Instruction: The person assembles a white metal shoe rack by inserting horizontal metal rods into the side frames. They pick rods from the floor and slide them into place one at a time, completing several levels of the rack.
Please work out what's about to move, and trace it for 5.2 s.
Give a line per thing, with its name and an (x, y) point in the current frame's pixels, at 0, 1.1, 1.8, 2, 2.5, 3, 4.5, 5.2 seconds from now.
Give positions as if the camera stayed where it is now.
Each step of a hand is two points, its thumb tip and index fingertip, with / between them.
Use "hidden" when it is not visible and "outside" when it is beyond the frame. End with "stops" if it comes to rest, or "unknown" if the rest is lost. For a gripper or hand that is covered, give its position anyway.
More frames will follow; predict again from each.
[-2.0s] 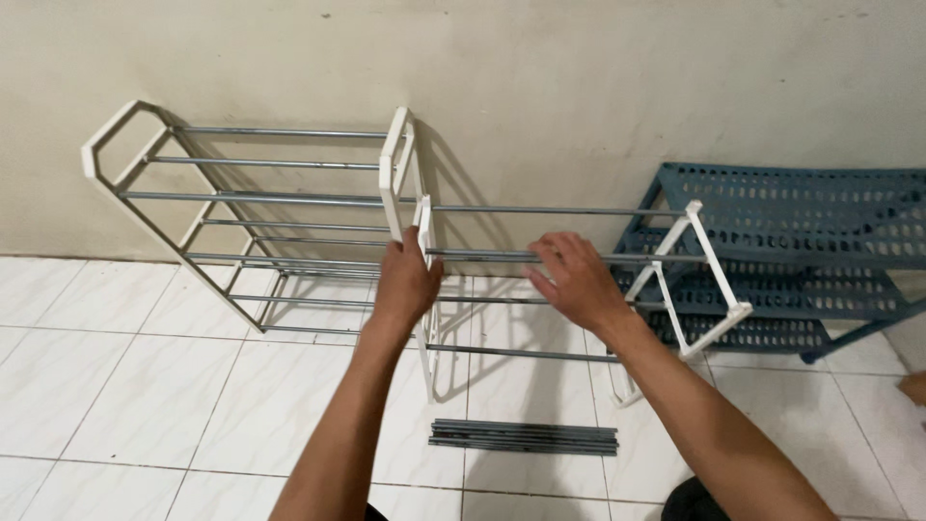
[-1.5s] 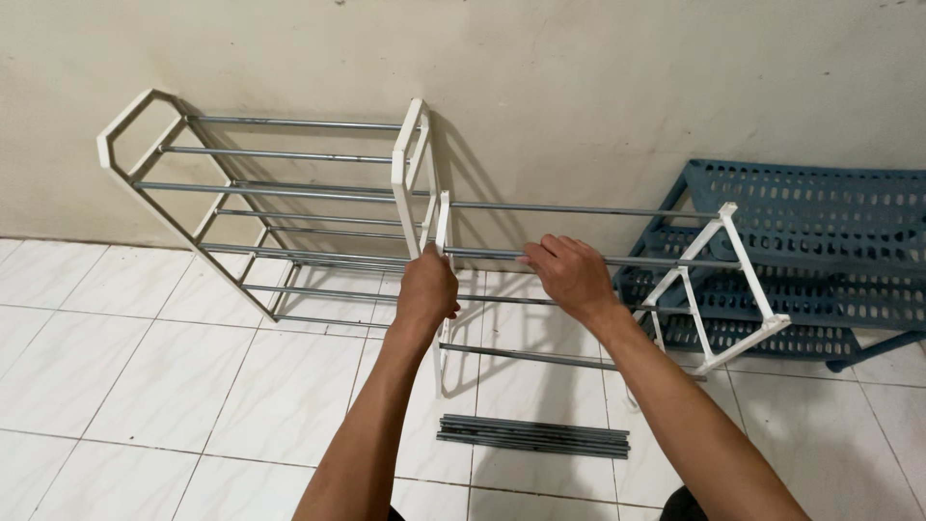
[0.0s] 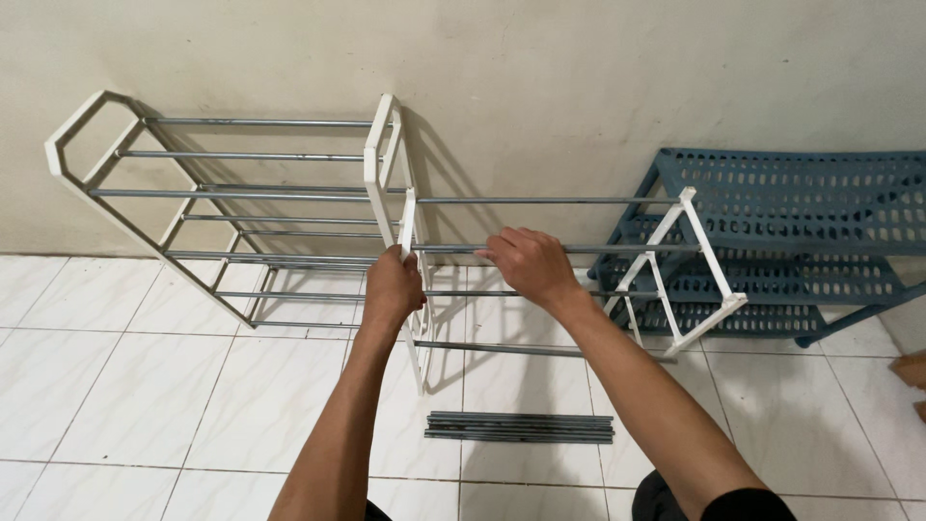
right hand: (481, 255)/(498, 254) (482, 251)/(498, 262) (481, 252)/(499, 260) (475, 255)/(494, 246) (472, 256)/(493, 268) (462, 258)/(477, 253) (458, 257)/(474, 255) (458, 255)/(471, 246)

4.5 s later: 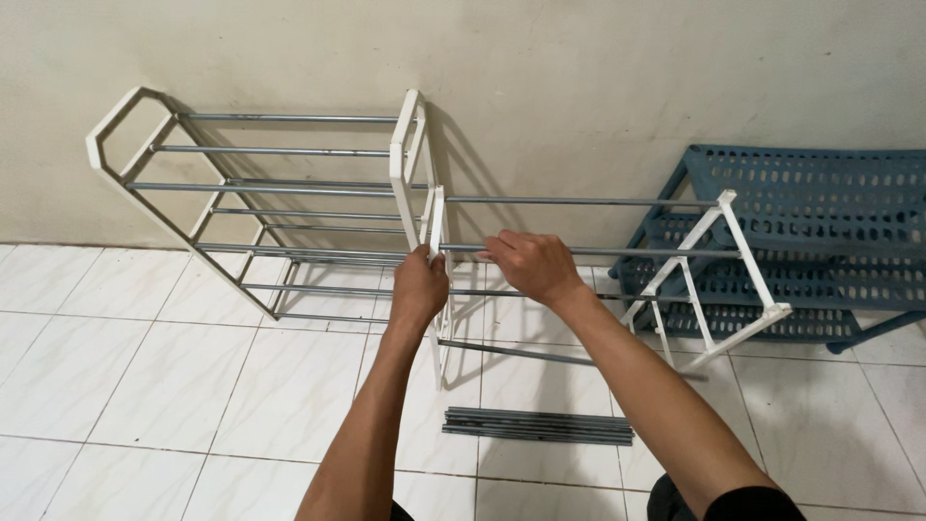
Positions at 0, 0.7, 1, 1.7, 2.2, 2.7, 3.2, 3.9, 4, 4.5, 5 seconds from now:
right hand: (480, 255)/(496, 253) (480, 253)/(494, 244) (483, 252)/(494, 262) (477, 257)/(480, 257) (474, 253)/(485, 248) (476, 256)/(487, 259) (468, 258)/(485, 264) (468, 257)/(483, 261) (465, 257)/(474, 260) (462, 255)/(479, 254) (459, 258)/(474, 245)

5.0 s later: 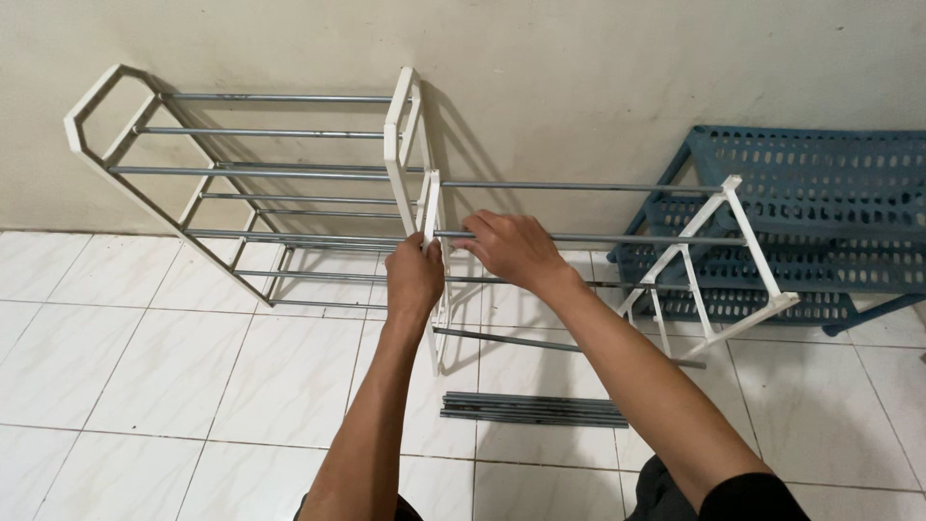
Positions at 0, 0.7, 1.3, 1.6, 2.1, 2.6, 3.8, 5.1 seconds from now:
left hand: (437, 241)/(430, 242) (442, 240)/(432, 238) (439, 240)/(433, 240) (438, 241)/(433, 244) (438, 243)/(426, 238) (440, 243)/(438, 243) (434, 236)/(431, 244) (443, 241)/(438, 211)
right hand: (458, 246)/(474, 232) (459, 244)/(468, 233) (460, 235)/(472, 242) (458, 241)/(469, 243) (454, 249)/(461, 233) (455, 243)/(465, 251) (451, 239)/(460, 234) (488, 243)/(482, 216)

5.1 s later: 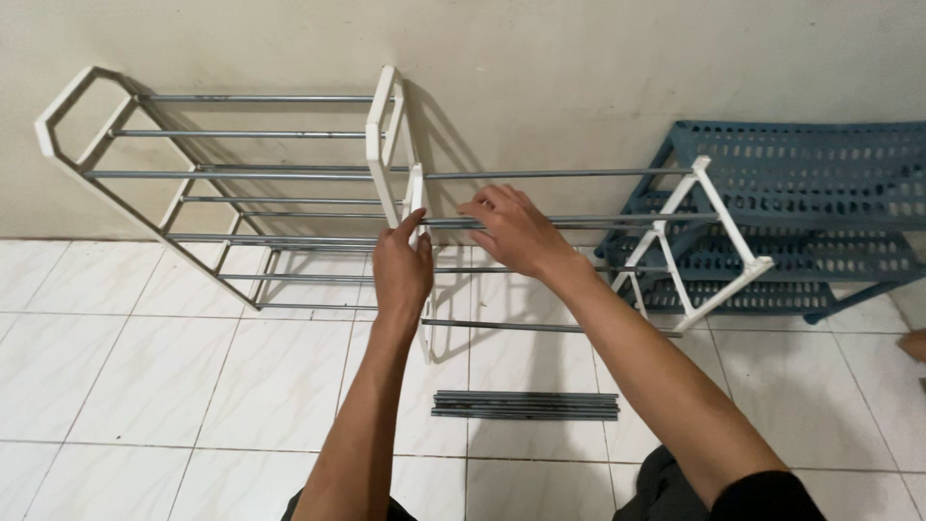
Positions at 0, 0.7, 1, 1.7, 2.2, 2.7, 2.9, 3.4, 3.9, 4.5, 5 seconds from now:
partly assembled white shoe rack: (561, 260) (550, 261) (539, 259) stops
left hand: (424, 236)/(418, 207) (440, 245)/(447, 213) (519, 234)/(518, 219) (584, 226)/(554, 229) (586, 225)/(563, 221) (586, 223)/(560, 229) (595, 221)/(572, 212) (591, 223)/(566, 231) (590, 220)/(564, 220) (596, 217)/(572, 213) (590, 226)/(564, 235)
right hand: (468, 237)/(461, 211) (743, 225)/(736, 219) (738, 235)/(720, 229) (737, 238)/(723, 230) (734, 239)/(719, 231) stops

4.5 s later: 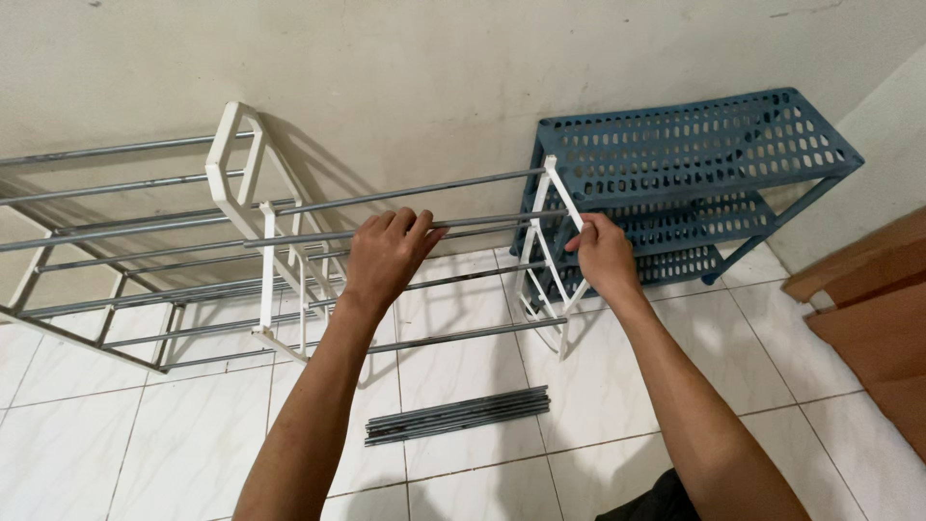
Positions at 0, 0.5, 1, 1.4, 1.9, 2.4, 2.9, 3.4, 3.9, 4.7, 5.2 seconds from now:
left hand: (444, 231)/(421, 231) (446, 239)/(428, 250) (444, 233)/(421, 237) (445, 242)/(427, 256) (445, 231)/(419, 238) (445, 228)/(421, 231) (446, 230)/(417, 241) (439, 234)/(423, 228) (439, 235)/(419, 231) (441, 231)/(420, 233) (443, 237)/(428, 244)

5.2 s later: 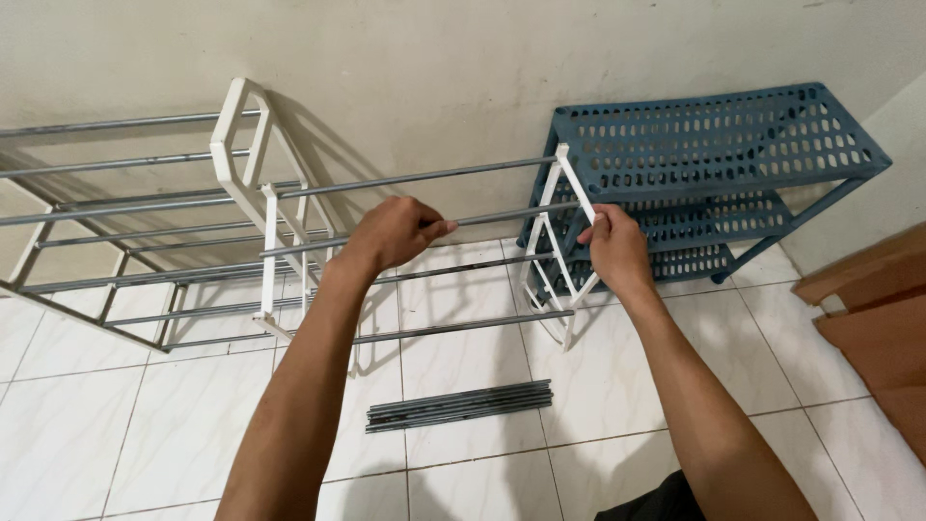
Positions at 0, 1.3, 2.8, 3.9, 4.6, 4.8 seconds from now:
left hand: (454, 225)/(439, 231) (448, 221)/(430, 220) (447, 235)/(430, 233) (446, 227)/(420, 238) (425, 224)/(415, 218) (424, 238)/(416, 229)
right hand: (600, 214)/(590, 209) (600, 212)/(591, 209) (602, 213)/(591, 208) (604, 211)/(593, 206) (605, 209)/(598, 205) (596, 212)/(608, 191)

